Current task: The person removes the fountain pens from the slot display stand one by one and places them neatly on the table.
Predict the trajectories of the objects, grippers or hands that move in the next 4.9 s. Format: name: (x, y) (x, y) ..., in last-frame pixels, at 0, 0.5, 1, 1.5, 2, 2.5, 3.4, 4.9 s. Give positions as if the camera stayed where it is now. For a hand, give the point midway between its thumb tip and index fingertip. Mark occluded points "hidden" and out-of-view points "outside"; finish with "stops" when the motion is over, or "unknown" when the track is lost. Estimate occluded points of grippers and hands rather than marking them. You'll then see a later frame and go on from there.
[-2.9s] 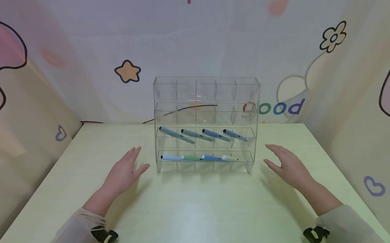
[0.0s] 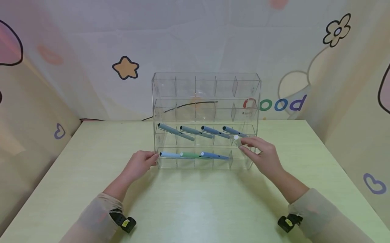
pale cream fountain pen: (239, 144) (243, 140) (239, 149) (224, 171) (208, 186) (191, 192) (179, 199) (171, 200)
right hand: (239, 144) (243, 141) (240, 147) (227, 160) (211, 173) (195, 178) (179, 186) (191, 178)

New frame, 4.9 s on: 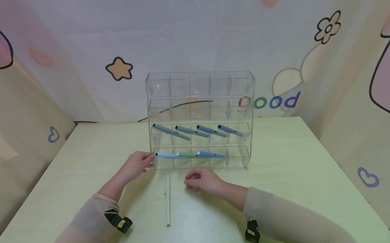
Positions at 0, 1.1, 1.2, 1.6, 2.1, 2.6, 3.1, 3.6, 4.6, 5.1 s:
bright blue fountain pen: (210, 155) (210, 155) (210, 155) (209, 155) (211, 152) (215, 145) (220, 142) (216, 151) (202, 174) (196, 184)
right hand: (188, 178) (214, 151) (213, 151) (209, 152) (210, 151) (215, 145) (220, 141) (217, 148) (204, 163) (197, 171)

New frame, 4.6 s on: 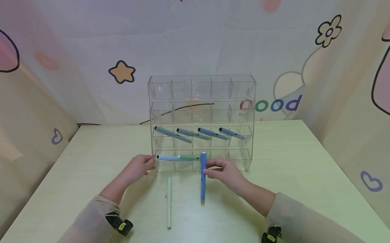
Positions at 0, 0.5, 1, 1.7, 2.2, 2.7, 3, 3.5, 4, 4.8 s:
bright blue fountain pen: (203, 176) (197, 187) (195, 190) (199, 195) (191, 198) (183, 196) (180, 199) (176, 201) stops
right hand: (205, 166) (198, 173) (195, 177) (196, 182) (191, 179) (185, 177) (182, 178) (179, 180) stops

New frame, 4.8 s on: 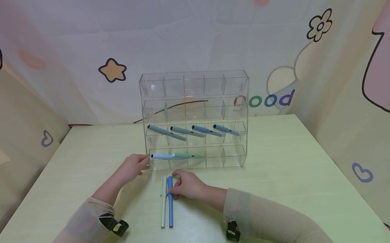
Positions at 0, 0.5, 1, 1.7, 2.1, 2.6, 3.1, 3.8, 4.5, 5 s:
green fountain pen: (187, 156) (187, 156) (187, 156) (187, 156) (186, 156) (186, 153) (187, 150) (194, 159) (196, 176) (195, 183)
right hand: (174, 179) (184, 172) (194, 154) (189, 154) (187, 154) (187, 151) (189, 149) (194, 156) (195, 167) (195, 171)

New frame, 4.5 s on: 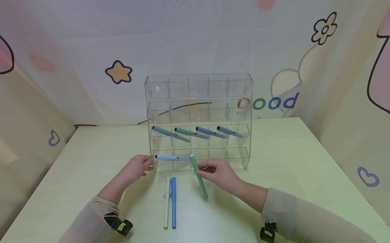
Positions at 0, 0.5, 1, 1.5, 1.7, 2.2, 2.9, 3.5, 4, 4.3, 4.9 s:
green fountain pen: (199, 177) (198, 184) (197, 195) (203, 196) (203, 196) (196, 200) (184, 201) (181, 202) stops
right hand: (199, 168) (198, 172) (197, 182) (199, 183) (199, 183) (195, 183) (187, 185) (184, 186) (183, 186) (184, 184) (184, 168)

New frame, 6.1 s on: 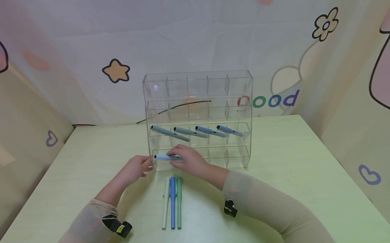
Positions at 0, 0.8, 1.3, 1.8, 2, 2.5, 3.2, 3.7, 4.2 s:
light blue fountain pen: (170, 158) (171, 154) (175, 151) (177, 152) (179, 152) (181, 147) (183, 151) (186, 156) (189, 166)
right hand: (172, 156) (172, 152) (177, 151) (180, 152) (182, 152) (184, 148) (186, 153) (189, 157) (191, 164)

